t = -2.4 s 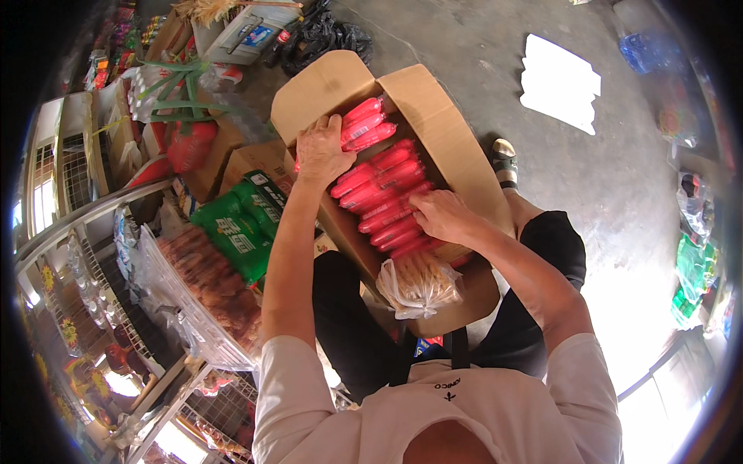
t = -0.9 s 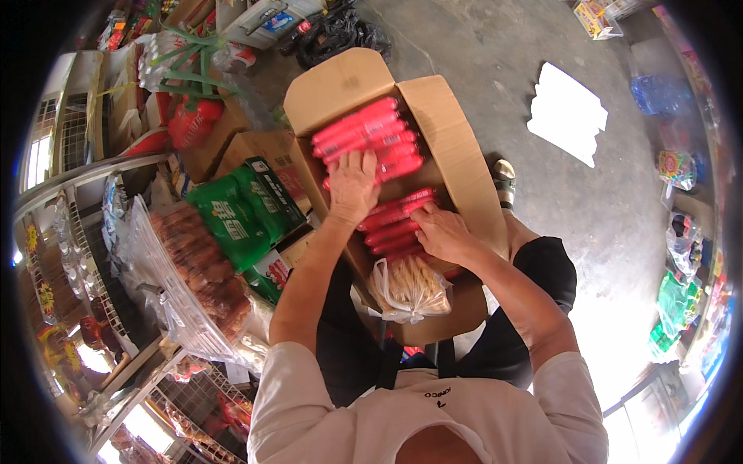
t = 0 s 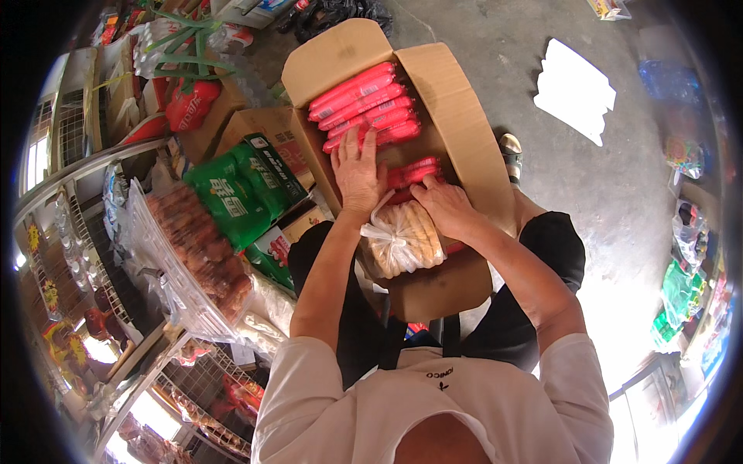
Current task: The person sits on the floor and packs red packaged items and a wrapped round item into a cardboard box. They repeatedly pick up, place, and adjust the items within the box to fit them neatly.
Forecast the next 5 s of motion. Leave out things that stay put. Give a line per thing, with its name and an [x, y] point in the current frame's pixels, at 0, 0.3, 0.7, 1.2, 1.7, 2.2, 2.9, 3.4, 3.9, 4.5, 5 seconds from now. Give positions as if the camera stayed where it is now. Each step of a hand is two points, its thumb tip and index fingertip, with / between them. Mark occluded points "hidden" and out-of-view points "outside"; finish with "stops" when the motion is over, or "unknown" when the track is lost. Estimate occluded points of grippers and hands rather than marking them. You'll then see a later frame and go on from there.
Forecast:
clear bag of round flatbreads: [404, 238] [404, 238] [404, 238] [404, 238] [404, 238] [404, 238] [434, 264] [443, 232] [422, 235] [407, 227] [400, 251]
bunch of red sausage sticks: [406, 179] [402, 182] [406, 181] [402, 177] [396, 179] [404, 186] [393, 187] [391, 175] [393, 165] stops
left hand: [382, 164]/[372, 132] [392, 221]/[380, 181] [409, 211]/[402, 160] [403, 204]/[387, 165] [395, 216]/[399, 196] [402, 212]/[392, 174] [423, 283]/[434, 244] [425, 242]/[427, 189] [412, 252]/[386, 211] [410, 233]/[372, 203] [393, 300]/[376, 274]
right hand: [429, 205]/[420, 192] [433, 191]/[430, 189] [428, 190]/[428, 186] [430, 189]/[433, 188] [438, 195]/[443, 197] [437, 186]/[440, 185] [434, 180]/[435, 180] [436, 173]/[439, 173] [433, 183]/[437, 186] [434, 174]/[428, 176] [469, 235]/[476, 215]

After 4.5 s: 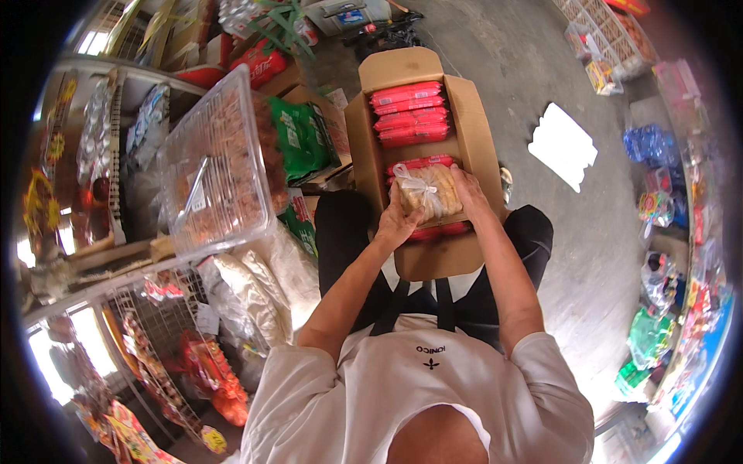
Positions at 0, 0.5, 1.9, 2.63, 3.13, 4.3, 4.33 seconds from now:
clear bag of round flatbreads: [427, 193] [424, 200] [424, 200] [430, 192] [435, 175] [421, 150] [419, 148]
left hand: [422, 209]/[396, 182] [402, 255]/[391, 230] outside [343, 276]/[330, 255] [345, 273]/[337, 256] [409, 157]/[387, 140] [410, 158]/[388, 141]
right hand: [451, 165]/[443, 171] [471, 214]/[476, 204] [493, 271]/[493, 263] [429, 214]/[410, 179] [446, 204]/[445, 167] [442, 136]/[449, 132] [443, 136]/[451, 132]

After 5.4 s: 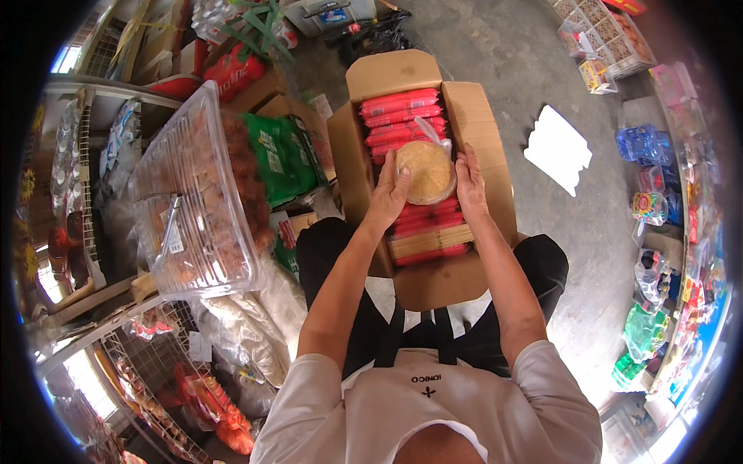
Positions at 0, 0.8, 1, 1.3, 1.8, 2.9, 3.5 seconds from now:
clear bag of round flatbreads: [424, 172] [408, 168] [421, 167] [427, 165] [420, 167] [413, 172] [410, 167]
left hand: [410, 172]/[390, 148] [398, 176]/[377, 156] [417, 176]/[388, 152] [417, 166]/[394, 146] [375, 153]/[389, 159] [372, 138]/[382, 139] [381, 249]/[373, 236]
right hand: [456, 159]/[463, 144] [440, 160]/[438, 148] [448, 158]/[449, 149] [454, 155]/[454, 145] [463, 150]/[459, 157] [444, 195]/[450, 173] [489, 244]/[497, 230]

